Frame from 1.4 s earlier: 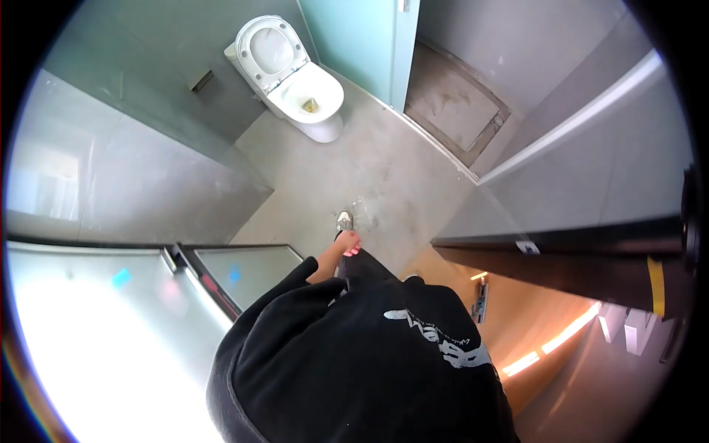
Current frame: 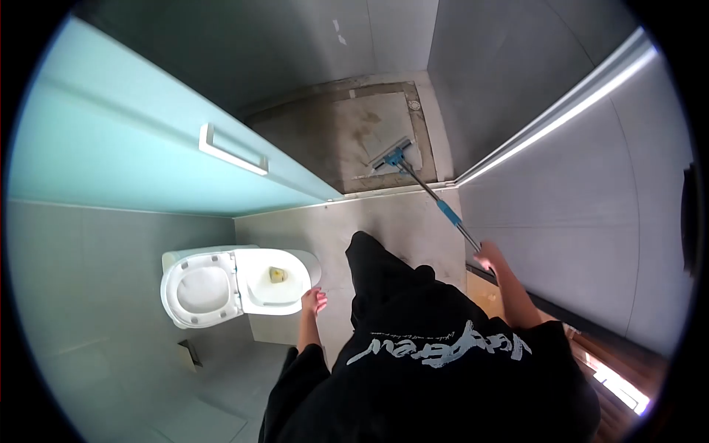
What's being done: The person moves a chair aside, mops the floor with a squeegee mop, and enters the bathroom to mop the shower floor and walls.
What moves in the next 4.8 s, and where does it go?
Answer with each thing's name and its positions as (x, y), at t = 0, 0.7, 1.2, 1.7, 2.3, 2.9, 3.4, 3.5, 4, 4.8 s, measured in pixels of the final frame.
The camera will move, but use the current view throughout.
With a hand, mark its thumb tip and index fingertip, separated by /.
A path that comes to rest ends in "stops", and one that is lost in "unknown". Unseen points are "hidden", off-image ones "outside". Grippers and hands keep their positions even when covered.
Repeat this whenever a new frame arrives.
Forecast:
blue and silver squeegee mop: (434, 197) (346, 108) (293, 96) (249, 106) (248, 104) (266, 101) (287, 102) (288, 97) (269, 95) (254, 89)
left hand: (318, 290)/(321, 288) (321, 97)/(323, 100) (170, 109)/(170, 110) (122, 119)/(125, 124) (130, 116)/(133, 116) (273, 104)/(278, 105) (308, 97)/(312, 98) (314, 97)/(318, 99) (279, 133)/(281, 138) (227, 103)/(225, 112)
right hand: (475, 258)/(476, 253) (420, 146)/(423, 143) (353, 84)/(355, 83) (288, 84)/(291, 85) (285, 79)/(288, 79) (292, 72)/(295, 79) (323, 85)/(324, 87) (329, 83)/(331, 83) (295, 76)/(305, 76) (291, 68)/(300, 70)

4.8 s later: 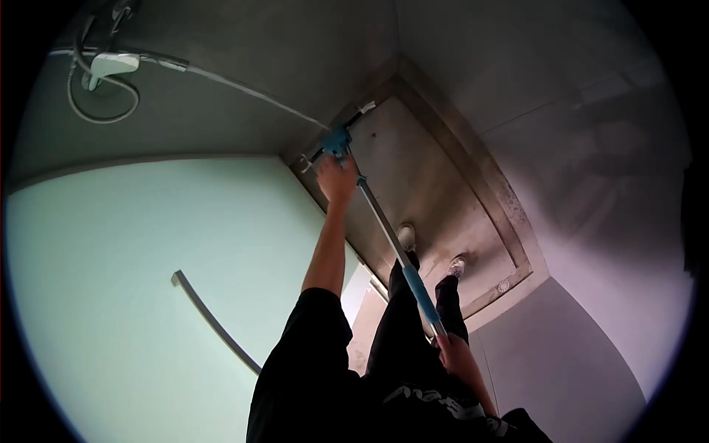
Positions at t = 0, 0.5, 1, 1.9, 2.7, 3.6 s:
blue and silver squeegee mop: (395, 246) (421, 255) (424, 259) (419, 276) (415, 275) (417, 256)
left hand: (353, 158)/(338, 161) (329, 148)/(324, 160) (334, 145)/(334, 159) (326, 137)/(325, 150) (321, 146)/(321, 156) (321, 141)/(322, 155)
right hand: (441, 337)/(442, 347) (474, 344)/(477, 351) (486, 366)/(480, 350) (493, 387)/(486, 375) (486, 393)/(483, 379) (479, 368)/(474, 358)

